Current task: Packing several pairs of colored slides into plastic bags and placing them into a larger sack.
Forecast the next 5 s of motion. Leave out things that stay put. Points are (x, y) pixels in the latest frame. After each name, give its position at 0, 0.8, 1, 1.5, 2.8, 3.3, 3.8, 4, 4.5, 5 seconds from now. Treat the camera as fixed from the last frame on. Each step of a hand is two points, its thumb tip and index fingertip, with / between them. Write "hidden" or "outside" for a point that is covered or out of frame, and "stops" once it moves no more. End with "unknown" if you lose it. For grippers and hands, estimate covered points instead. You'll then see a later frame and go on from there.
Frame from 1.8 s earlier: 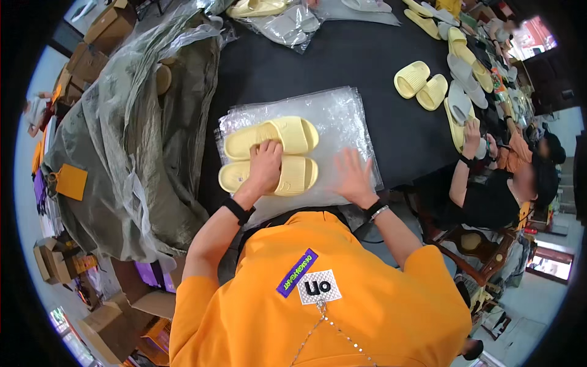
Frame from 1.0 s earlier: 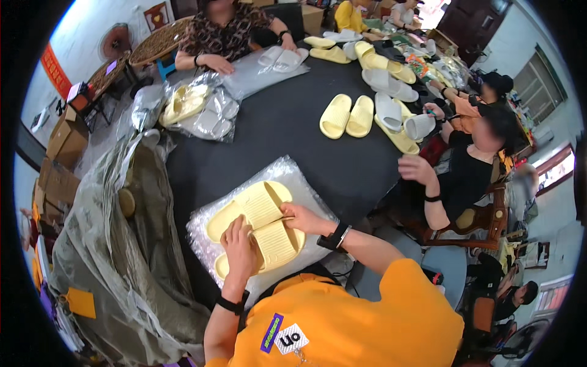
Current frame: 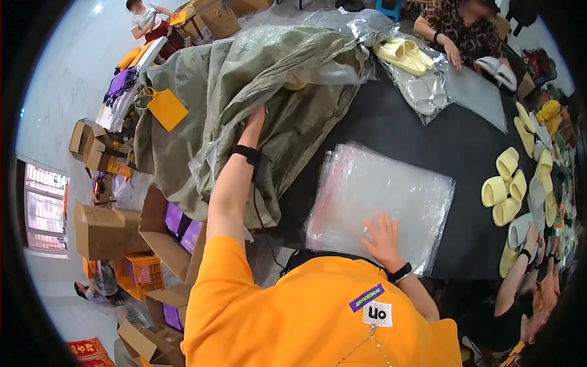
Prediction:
pair of yellow slides: (295, 84) (333, 95) (346, 99) (345, 194) (375, 202) (368, 205) (367, 201) (362, 196) (348, 188) (327, 133)
clear plastic bag: hidden hidden (356, 105) (347, 202) (372, 208) (371, 208) (375, 206) stops
left hand: (271, 101)/(262, 96) (302, 87)/(297, 84) (317, 116)/(320, 108) (346, 208)/(354, 196) (316, 194)/(322, 193) (351, 216)/(362, 198) (368, 207)/(370, 191) (361, 201)/(364, 190) (351, 191)/(352, 181) (315, 131)/(317, 122)
right hand: (366, 241)/(367, 223) (364, 242)/(366, 228) (366, 235)/(368, 221) (383, 223)/(392, 209) (427, 234)/(429, 227) (416, 231)/(421, 223) (407, 230)/(405, 228) (412, 231)/(410, 230) (422, 237)/(419, 239) (424, 235)/(420, 237)

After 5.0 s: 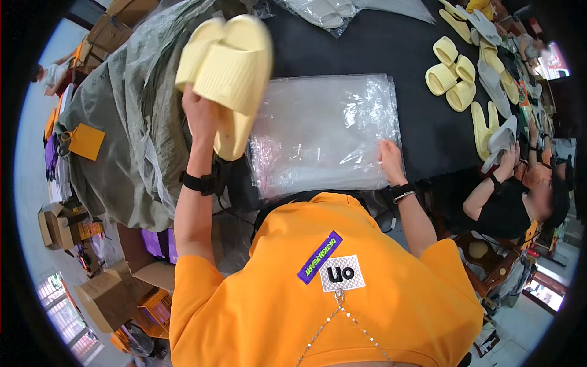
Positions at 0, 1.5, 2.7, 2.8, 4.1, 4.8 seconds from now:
pair of yellow slides: (225, 78) (288, 62) (283, 139) (273, 136) (233, 125) (311, 92)
left hand: (212, 82)/(212, 74) (299, 62)/(296, 54) (286, 148)/(289, 139) (273, 146)/(274, 137) (229, 121)/(224, 117) (315, 93)/(316, 87)
right hand: (380, 141)/(377, 144) (360, 169)/(360, 163) (375, 167)/(381, 148) (374, 168)/(381, 148) (358, 158)/(374, 128) (327, 184)/(328, 156)

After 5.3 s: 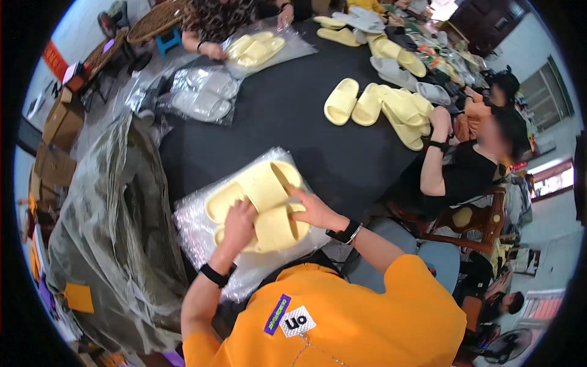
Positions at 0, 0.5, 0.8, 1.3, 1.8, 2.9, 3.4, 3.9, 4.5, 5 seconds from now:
pair of yellow slides: (260, 207) (330, 109) (345, 85) stops
pair of white slides: hidden hidden hidden hidden (140, 279) (132, 291) (160, 266) (173, 226) (276, 215) (277, 213)
clear plastic bag: hidden hidden hidden hidden hidden (136, 282) (164, 253) (182, 216) (266, 219) (265, 219)
large green woven sack: (115, 248) (115, 248) (115, 248) (119, 252) (111, 249) (122, 274) stops
left hand: (248, 217)/(253, 208) (248, 236)/(238, 218) (252, 239)/(244, 225) (154, 233)/(150, 229) (103, 253)/(95, 250) (113, 291)/(103, 272) (129, 248)/(120, 230) (97, 250)/(88, 226) (235, 255)/(224, 243) (256, 242)/(255, 222)
right hand: (293, 214)/(288, 189) (359, 126)/(368, 111) (309, 161)/(314, 134) (271, 259)/(257, 237) (273, 257)/(257, 235) (270, 254)/(254, 232) (244, 258)/(233, 238) (250, 238)/(240, 230) (325, 188)/(328, 179) (319, 188)/(318, 179)

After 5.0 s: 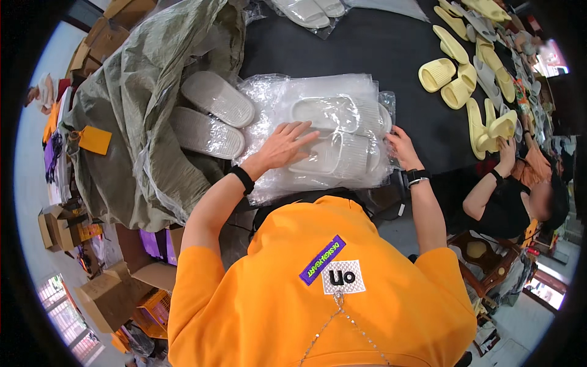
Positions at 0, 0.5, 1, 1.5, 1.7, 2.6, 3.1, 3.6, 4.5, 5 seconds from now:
pair of white slides: (338, 136) (319, 132) (303, 129) (285, 145) (269, 129) (317, 117) (322, 121) (304, 105) (485, 52) (473, 63)
clear plastic bag: (323, 136) (315, 134) (314, 136) (342, 136) (358, 133) (311, 136) (307, 137) (308, 137) (306, 130) (306, 130)
left hand: (304, 153)/(315, 131) (318, 141)/(326, 127) (300, 131)/(308, 119) (281, 146)/(287, 134) (260, 135)/(258, 121) (309, 118)/(314, 107) (311, 129)/(314, 115) (297, 115)/(300, 101) (293, 135)/(295, 130) (229, 136)/(223, 128)
right hand: (387, 133)/(388, 126) (375, 151)/(380, 137) (379, 152)/(375, 158) (411, 158)/(404, 161) (421, 159)/(414, 161) (367, 169)/(366, 174) (370, 170)/(377, 159) (375, 156)/(383, 141) (486, 85)/(503, 91) (344, 150)/(338, 134)

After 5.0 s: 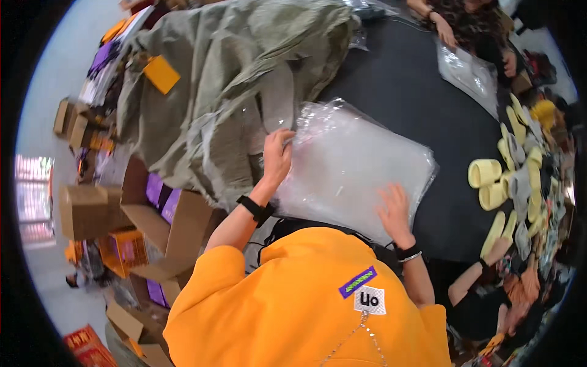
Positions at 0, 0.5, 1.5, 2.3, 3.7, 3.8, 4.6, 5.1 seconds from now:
pair of white slides: (271, 108) (271, 107) (367, 164) (368, 188) (365, 185) (365, 185) (361, 181) (358, 179)
clear plastic bag: (275, 112) (274, 111) (356, 149) (357, 180) (357, 178) (356, 178) (363, 178) (356, 175)
left hand: (293, 144)/(291, 135) (282, 144)/(284, 120) (312, 122)/(332, 128) (310, 155)/(313, 138) (307, 155)/(317, 146) (316, 176)/(328, 176) (355, 186)/(366, 176) (356, 183)/(366, 172)
right hand: (383, 206)/(386, 190) (361, 222)/(360, 206) (425, 182)/(422, 168) (407, 200)/(414, 191) (406, 197)/(413, 187) (405, 194)/(413, 184) (407, 201)/(403, 203) (400, 196)/(401, 192)

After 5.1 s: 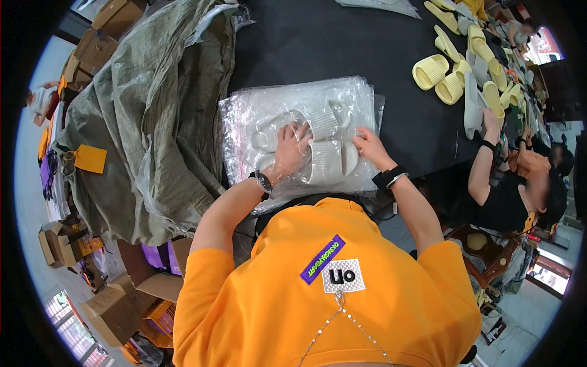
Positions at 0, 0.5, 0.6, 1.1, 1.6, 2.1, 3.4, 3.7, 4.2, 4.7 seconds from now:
pair of white slides: (305, 142) (298, 136) (287, 133) (179, 119) (315, 131) (291, 113) (285, 137) (290, 89) (252, 106) (276, 125)
left hand: (306, 147)/(310, 132) (298, 138)/(299, 128) (286, 140)/(289, 130) (167, 119)/(162, 111) (319, 130)/(324, 122) (296, 117)/(301, 104) (284, 138)/(285, 127) (294, 87)/(294, 77) (249, 101)/(250, 96) (275, 133)/(278, 116)
right hand: (356, 136)/(356, 131) (371, 164)/(369, 162) (378, 164)/(378, 161) (383, 167)/(379, 161) (369, 166)/(366, 163) (364, 162)/(364, 156) (363, 131)/(364, 132) (362, 136)/(365, 133) (363, 128)/(369, 112) (339, 144)/(340, 121)

